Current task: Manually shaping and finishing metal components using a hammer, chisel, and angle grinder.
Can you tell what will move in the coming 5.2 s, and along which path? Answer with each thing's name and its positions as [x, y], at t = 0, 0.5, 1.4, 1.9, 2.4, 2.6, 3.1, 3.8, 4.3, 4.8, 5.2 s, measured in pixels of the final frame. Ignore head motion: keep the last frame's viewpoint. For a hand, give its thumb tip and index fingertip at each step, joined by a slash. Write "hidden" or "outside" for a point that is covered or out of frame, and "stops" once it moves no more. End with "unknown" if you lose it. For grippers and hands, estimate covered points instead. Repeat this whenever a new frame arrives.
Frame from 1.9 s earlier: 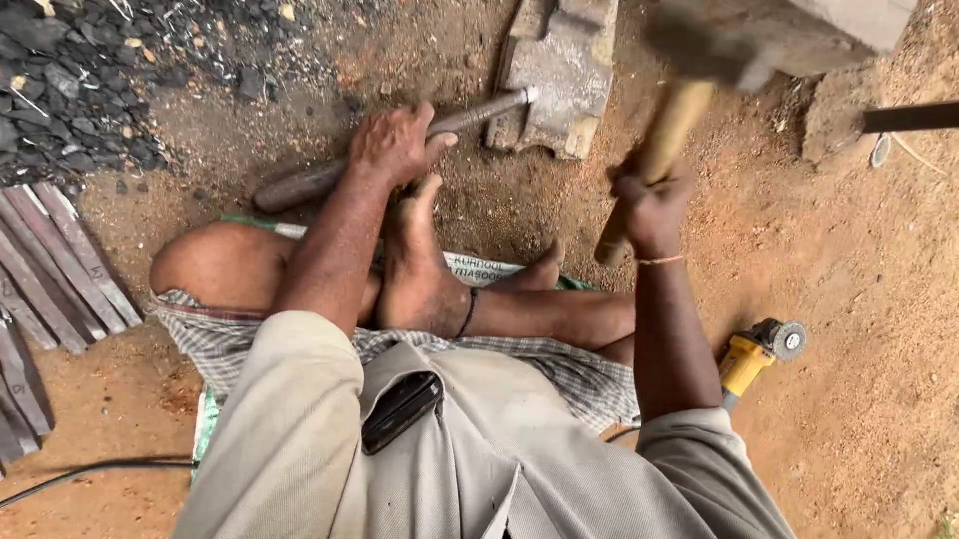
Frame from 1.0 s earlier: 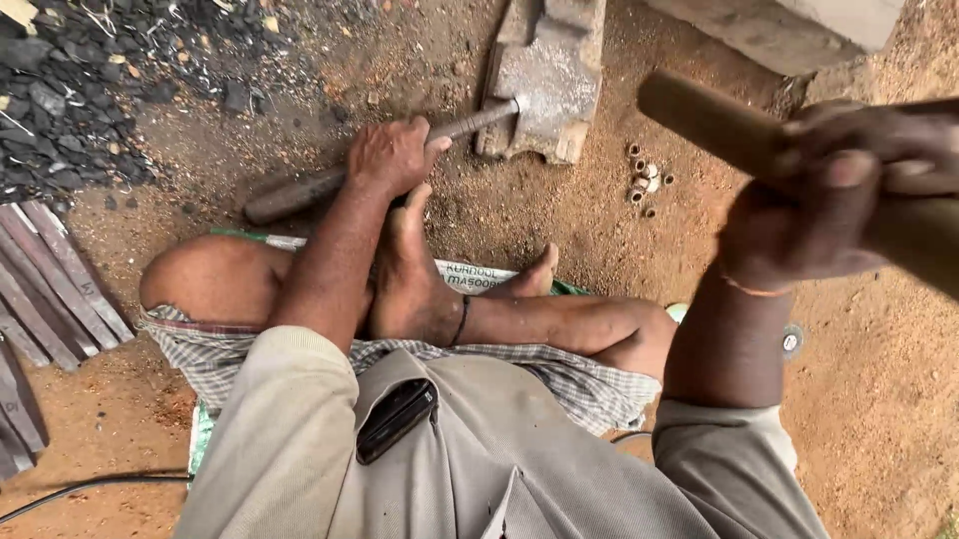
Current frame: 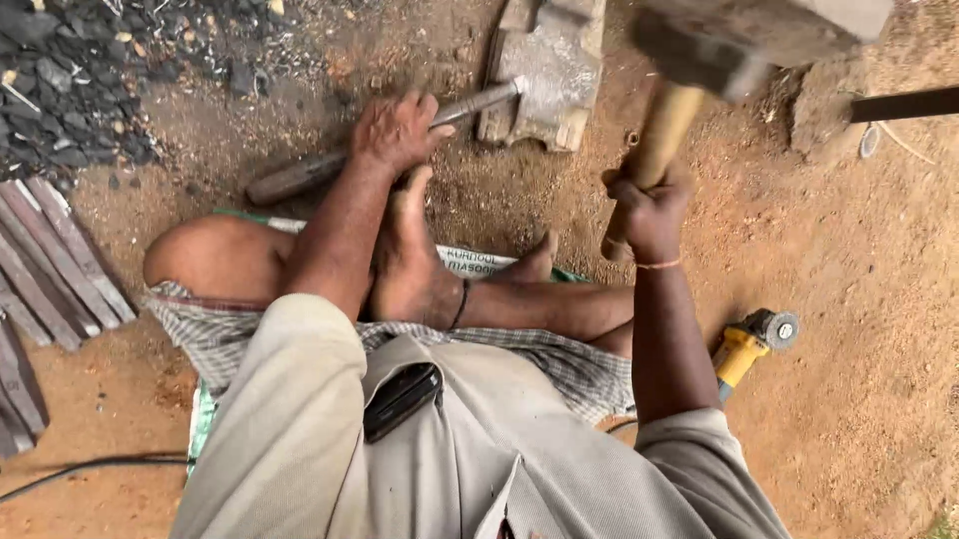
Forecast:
wooden-handled hammer: [662, 135] [590, 142] [857, 173] [694, 128] [576, 156] [714, 175] [595, 164] [652, 134] [576, 167] [589, 153] [840, 204]
tapered metal rod: [385, 141] [385, 144] [383, 155] [382, 148] [391, 149] [389, 157] [394, 163] [390, 154] [378, 161] stops
small metal ring: [518, 85] [523, 86] [517, 102] [518, 95] [521, 102] [522, 104] [524, 111] [524, 99] [512, 108] [519, 98] [516, 98]
left hand: [452, 142]/[424, 122] [458, 132]/[430, 121] [447, 127]/[422, 136] [458, 143]/[434, 132] [460, 135]/[436, 130] [454, 131]/[435, 140] [465, 140]/[441, 128] [464, 135]/[437, 134] [463, 144]/[436, 116] [465, 132]/[436, 134] [465, 135]/[436, 136]
right hand: [616, 186]/[625, 177] [594, 173]/[602, 167] [731, 151]/[762, 159] [643, 169]/[658, 165] [580, 197]/[590, 180] [650, 176]/[671, 173] [583, 199]/[596, 186] [616, 183]/[620, 174] [577, 202]/[587, 186] [594, 183]/[600, 171] [742, 152]/[777, 152]

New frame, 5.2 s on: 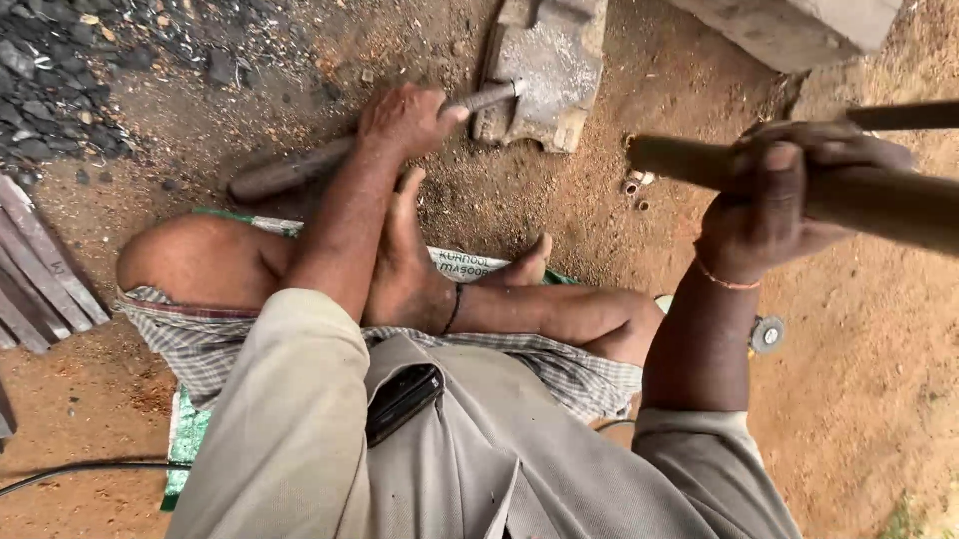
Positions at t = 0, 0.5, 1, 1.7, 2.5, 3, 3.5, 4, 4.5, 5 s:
wooden-handled hammer: [877, 201] [748, 151] [628, 151] [727, 140] [823, 243] [554, 248] [549, 256] stops
tapered metal rod: [376, 139] [378, 146] [381, 154] [373, 147] [376, 146] [378, 139] [378, 159] [392, 161] [419, 155] [425, 151]
small metal ring: [518, 87] [519, 100] [521, 103] [515, 97] [522, 103] [522, 95] [517, 108] [648, 57] [619, 102] [600, 107]
left hand: [466, 123]/[435, 123] [466, 129]/[440, 124] [468, 123]/[445, 127] [468, 119]/[442, 116] [450, 95]/[440, 85] [460, 82]/[437, 74] [416, 164]/[395, 132] [425, 172]/[417, 147] [431, 169]/[424, 155] [444, 159]/[439, 149]
right hand: [757, 147]/[792, 148] [656, 167]/[673, 165] [602, 182]/[614, 163] [657, 176]/[669, 167] [690, 140]/[716, 149] [561, 252]/[566, 238] [540, 109]/[519, 87] [633, 64]/[641, 58] [606, 118]/[622, 88] [593, 119]/[597, 93]

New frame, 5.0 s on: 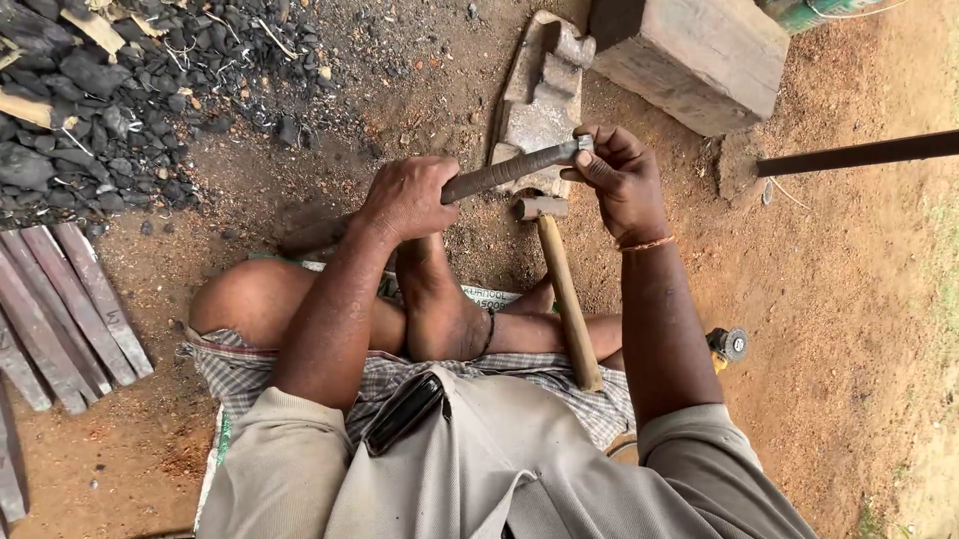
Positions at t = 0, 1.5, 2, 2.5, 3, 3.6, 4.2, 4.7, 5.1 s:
wooden-handled hammer: [560, 275] [585, 282] [816, 338] [957, 238] outside [847, 205] [585, 184] [814, 288] [640, 276]
tapered metal rod: [427, 195] [400, 186] [442, 184] [443, 199] [452, 201] [416, 186] [384, 195] [380, 199] [381, 203]
small metal ring: [584, 144] [384, 101] [493, 80] [515, 102] [550, 119] [550, 112] [513, 150] [509, 151] [502, 156]
left hand: [445, 201]/[440, 192] [438, 182]/[431, 178] [476, 185]/[461, 178] [484, 195]/[466, 178] [488, 197]/[470, 181] [456, 185]/[436, 161] [438, 192]/[412, 180] [448, 189]/[417, 181] [436, 183]/[416, 165]
right hand: [580, 154]/[581, 133] [562, 268]/[563, 228] [699, 291]/[799, 223] [789, 221]/[859, 166] [868, 360]/outside [761, 144]/[834, 142] [572, 226]/[583, 211] [710, 210]/[725, 223] [590, 320]/[597, 300]

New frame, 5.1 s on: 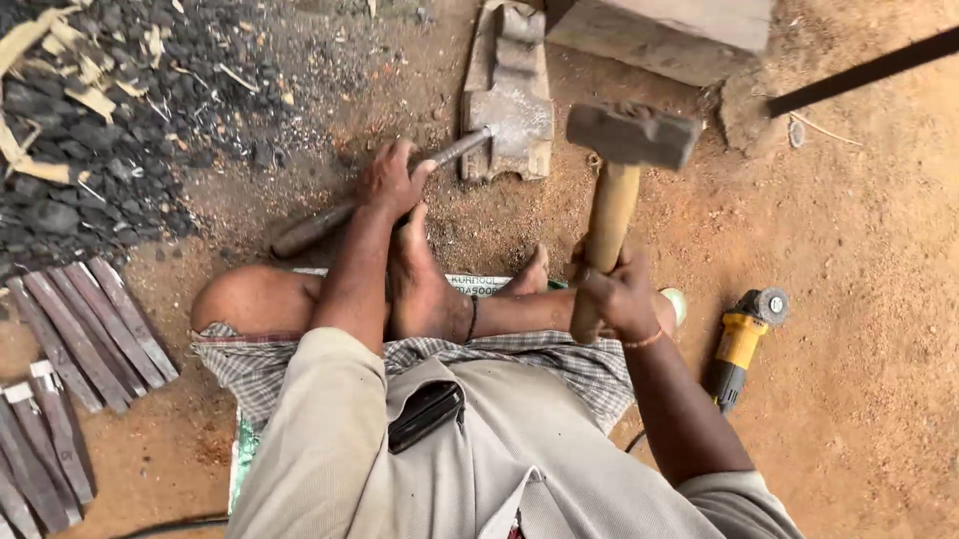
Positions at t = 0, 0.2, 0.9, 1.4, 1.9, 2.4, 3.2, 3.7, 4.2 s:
wooden-handled hammer: [611, 213] [635, 310] [634, 331] [731, 128] [649, 139] [596, 151] [727, 110] [619, 156] [535, 196]
tapered metal rod: [384, 190] [392, 191] [402, 165] [393, 174] [394, 178] [394, 180] [394, 192] stops
small metal ring: [490, 130] [504, 133] [502, 123] [500, 115] [499, 114] [494, 111] [500, 126] [490, 127] [487, 123]
left hand: [431, 165]/[412, 152] [410, 158]/[398, 149] [419, 158]/[408, 148] [431, 169]/[410, 157] [437, 162]/[412, 160] [436, 162]/[411, 163] [439, 164]/[422, 170] stops
right hand: [576, 269]/[581, 248] [580, 339]/[592, 320] [609, 364]/[587, 336] [681, 149]/[682, 140] [617, 161]/[623, 148] [580, 184]/[584, 164] [666, 131]/[678, 116] [593, 195]/[600, 168] [523, 225]/[532, 208]

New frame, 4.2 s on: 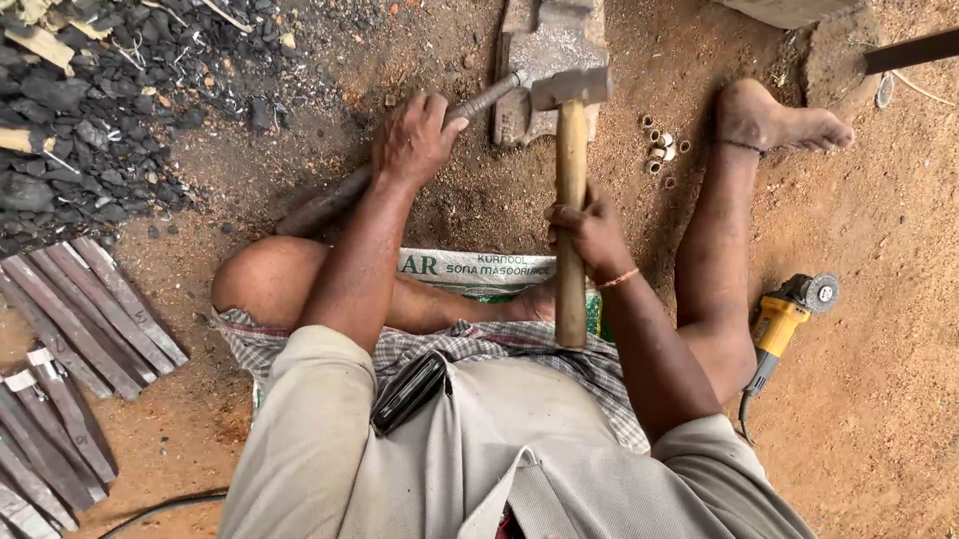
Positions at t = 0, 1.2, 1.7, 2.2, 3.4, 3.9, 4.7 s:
wooden-handled hammer: [571, 180] [755, 185] [879, 204] [868, 186] [847, 161] [691, 142] [875, 220]
small metal ring: [521, 78] [522, 94] [518, 94] [523, 98] [518, 94] [512, 95] [526, 94]
left hand: [460, 126]/[438, 123] [451, 131]/[431, 133] [463, 137]/[437, 135] [460, 136]/[440, 151] [459, 133]/[437, 121] [462, 131]/[439, 129] [468, 130]/[444, 141]
right hand: [553, 213]/[565, 193] [641, 157]/[656, 164] [753, 124]/[784, 137] [732, 176]/[751, 169] [725, 154]/[752, 137] [624, 199]/[639, 182] [766, 163]/[786, 165]

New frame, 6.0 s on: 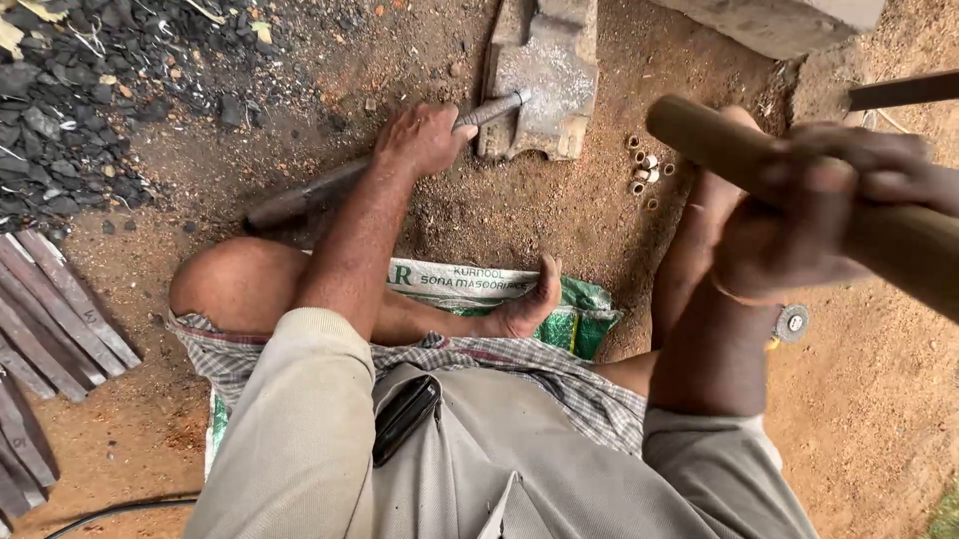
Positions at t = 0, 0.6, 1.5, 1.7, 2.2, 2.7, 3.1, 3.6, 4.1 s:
wooden-handled hammer: [892, 232] [877, 204] [587, 208] [619, 214] [587, 216] [889, 256] [593, 163] [661, 177] [614, 166]
tapered metal rod: [387, 159] [384, 157] [411, 169] [406, 167] [400, 176] [376, 179] [383, 180] [381, 179] [414, 165]
small metal ring: [524, 96] [524, 95] [542, 106] [543, 106] [520, 122] [502, 118] [512, 112] [512, 115] [543, 93]
left hand: [471, 127]/[445, 133] [472, 139]/[445, 134] [476, 154]/[450, 145] [475, 152]/[451, 138] [468, 157]/[453, 149] [456, 154]/[428, 152] [456, 152]/[432, 146] [462, 151]/[435, 154] [483, 136]/[456, 128]
right hand: [795, 143]/[829, 156] [760, 136]/[796, 141] [563, 241]/[578, 223] [578, 248]/[588, 226] [555, 246]/[567, 228] [838, 217]/[870, 214] [572, 202]/[584, 178] [599, 195]/[628, 185] [588, 189]/[595, 174]

